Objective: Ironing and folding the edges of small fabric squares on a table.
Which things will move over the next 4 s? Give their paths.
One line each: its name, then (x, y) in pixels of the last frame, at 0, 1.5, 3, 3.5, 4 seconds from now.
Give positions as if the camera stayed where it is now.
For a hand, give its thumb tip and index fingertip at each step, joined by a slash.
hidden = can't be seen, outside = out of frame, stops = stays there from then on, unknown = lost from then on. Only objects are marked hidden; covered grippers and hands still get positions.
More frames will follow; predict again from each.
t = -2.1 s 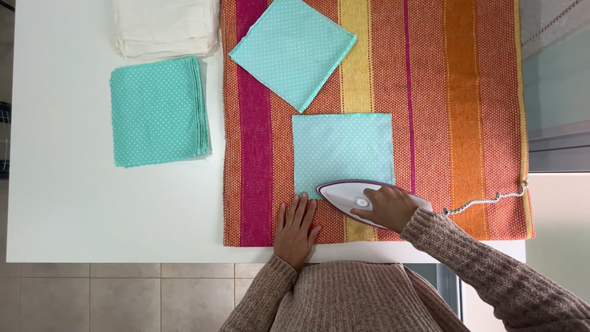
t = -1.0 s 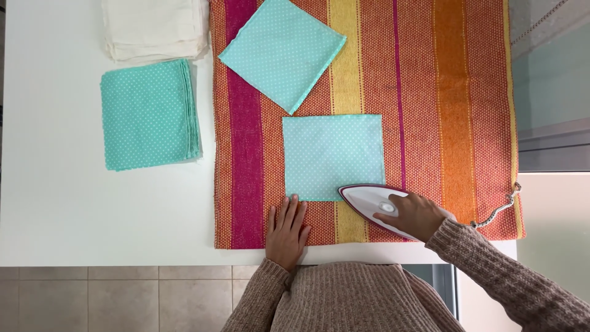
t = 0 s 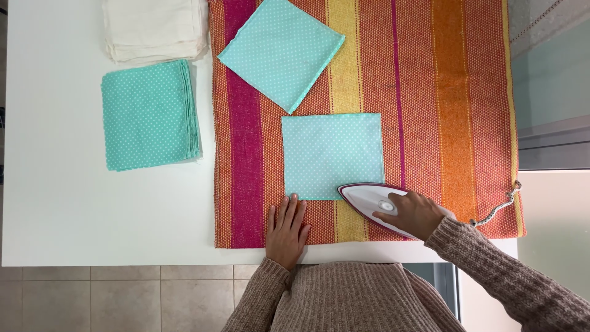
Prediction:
white and magenta iron: (395, 210) (383, 199) (453, 168) stops
turquoise polka-dot fabric square: (333, 157) (333, 157) (314, 101) (275, 47) (275, 47)
turquoise polka-dot fabric square: (147, 115) (147, 115) (147, 115) (147, 115) (134, 113)
left hand: (310, 224)/(306, 200) (275, 143)/(256, 127) (261, 99)/(263, 102) (164, 88)/(164, 85) (173, 99)/(164, 94)
right hand: (378, 215)/(392, 203) (365, 203)/(381, 191) (341, 46)/(348, 36) (251, 11)/outside (297, 136)/(298, 120)

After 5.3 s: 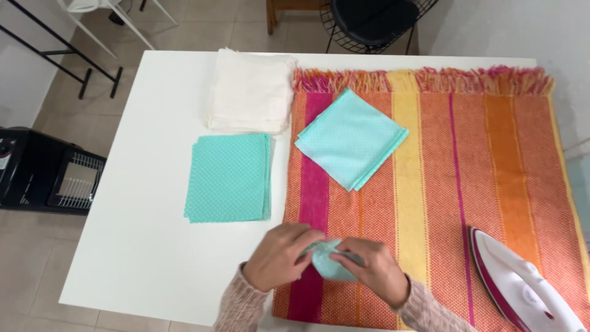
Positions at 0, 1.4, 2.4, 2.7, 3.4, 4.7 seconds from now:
white and magenta iron: (521, 289) (504, 281) (418, 228) (410, 227) (380, 263) (435, 279)
turquoise polka-dot fabric square: (332, 260) (400, 247) stops
left hand: (313, 243)/(322, 238) (364, 208)/(359, 189) (341, 203)/(339, 186) (336, 202)/(334, 187) (308, 200)/(315, 194) (340, 204)/(340, 197)
right hand: (334, 256)/(338, 252) (527, 271)/(525, 286) (414, 215)/(431, 224) (404, 217)/(421, 219) (377, 262)/(388, 253) (430, 273)/(441, 274)

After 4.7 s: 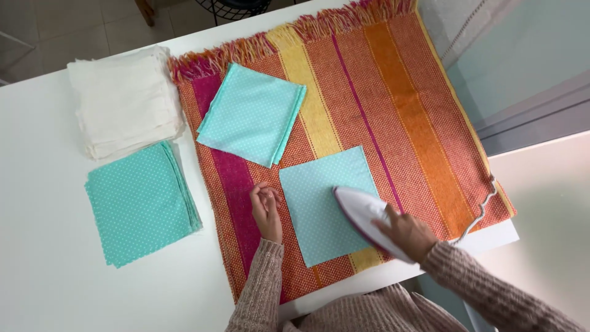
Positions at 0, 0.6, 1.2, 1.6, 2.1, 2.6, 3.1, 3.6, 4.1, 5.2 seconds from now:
white and magenta iron: (379, 223) (360, 177) (384, 205) (426, 152) (433, 150) (433, 150) (433, 150) (429, 147) (421, 155) (394, 148)
turquoise polka-dot fabric square: (332, 207) (332, 207) (332, 207) (332, 207) (346, 205) (345, 201) (344, 202) (344, 200) (343, 202) (340, 204)
left hand: (269, 192)/(267, 184) (252, 203)/(253, 192) (290, 182)/(288, 170) (307, 178)/(298, 162) (346, 164)/(341, 156) (356, 147)/(358, 146) (354, 149)/(360, 149) (352, 147)/(364, 144) (353, 148)/(363, 144) (335, 156)/(336, 156)
right hand: (371, 222)/(382, 218) (352, 171)/(366, 162) (378, 206)/(390, 195) (419, 141)/(434, 140) (362, 154)/(355, 140) (370, 147)/(367, 141) (369, 148)/(367, 146) (424, 137)/(435, 141) (412, 153)/(422, 149) (392, 151)/(396, 140)

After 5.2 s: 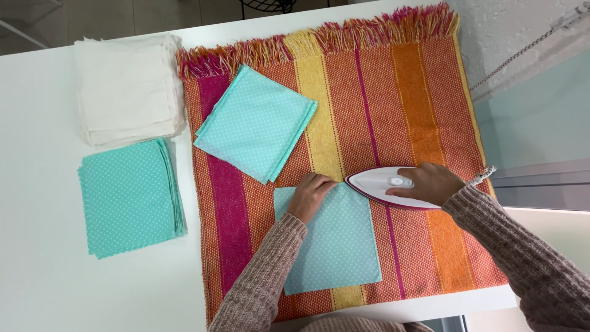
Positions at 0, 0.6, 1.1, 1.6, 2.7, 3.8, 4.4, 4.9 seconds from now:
white and magenta iron: (396, 187) (383, 184) (371, 182) (366, 182) (337, 185) (354, 187) (375, 185) (374, 184)
left hand: (332, 184)/(333, 184) (318, 186)/(321, 185) (306, 191)/(312, 190) (284, 192)/(286, 188) (277, 192)/(282, 190) (285, 193)/(287, 184) (316, 187)/(314, 182) (314, 186)/(315, 184)
right hand: (393, 191)/(400, 178) (378, 190)/(387, 176) (369, 191)/(374, 174) (363, 188)/(369, 173) (330, 194)/(339, 179) (346, 192)/(356, 175) (368, 188)/(376, 175) (367, 187)/(377, 176)

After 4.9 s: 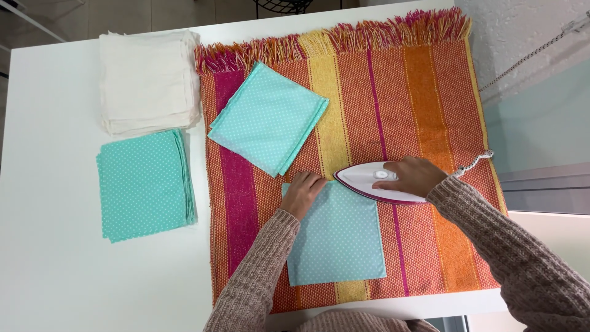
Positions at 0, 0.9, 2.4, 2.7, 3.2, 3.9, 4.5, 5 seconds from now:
white and magenta iron: (383, 182) (373, 181) (325, 186) (333, 187) (375, 184) (378, 183) (324, 186) (350, 186)
left hand: (324, 183)/(325, 181) (310, 189)/(320, 183) (263, 194)/(271, 183) (277, 195)/(280, 180) (290, 199)/(290, 179) (290, 201)/(289, 181) (269, 199)/(265, 178) (286, 199)/(287, 179)
right hand: (377, 185)/(387, 174) (369, 188)/(375, 173) (314, 192)/(326, 178) (320, 191)/(333, 178) (363, 186)/(374, 173) (368, 188)/(378, 174) (310, 190)/(324, 177) (337, 188)/(350, 175)

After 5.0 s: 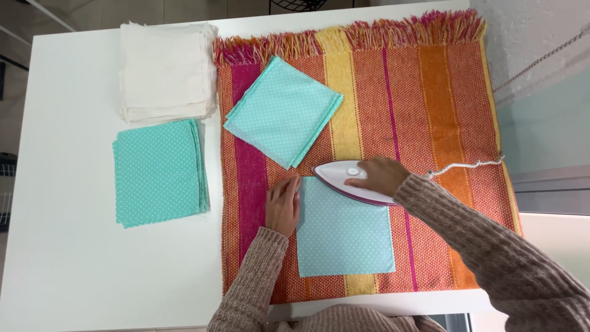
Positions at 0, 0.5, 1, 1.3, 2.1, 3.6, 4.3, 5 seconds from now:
white and magenta iron: (360, 182) (413, 187) (443, 187) (450, 189) (450, 189) (450, 189) (450, 189) (448, 202)
left hand: (297, 193)/(298, 173) (294, 193)/(297, 176) (305, 202)/(311, 191) (365, 283)/(368, 275) (385, 270)/(386, 271) (384, 269)/(384, 263) (387, 270)/(384, 270) (387, 274)/(381, 270)
right hand: (347, 182)/(360, 170) (399, 178)/(414, 171) (434, 176)/(460, 164) (393, 275)/(393, 271) (394, 271)/(396, 267) (392, 273)/(394, 266) (395, 269)/(396, 263) (435, 195)/(456, 206)

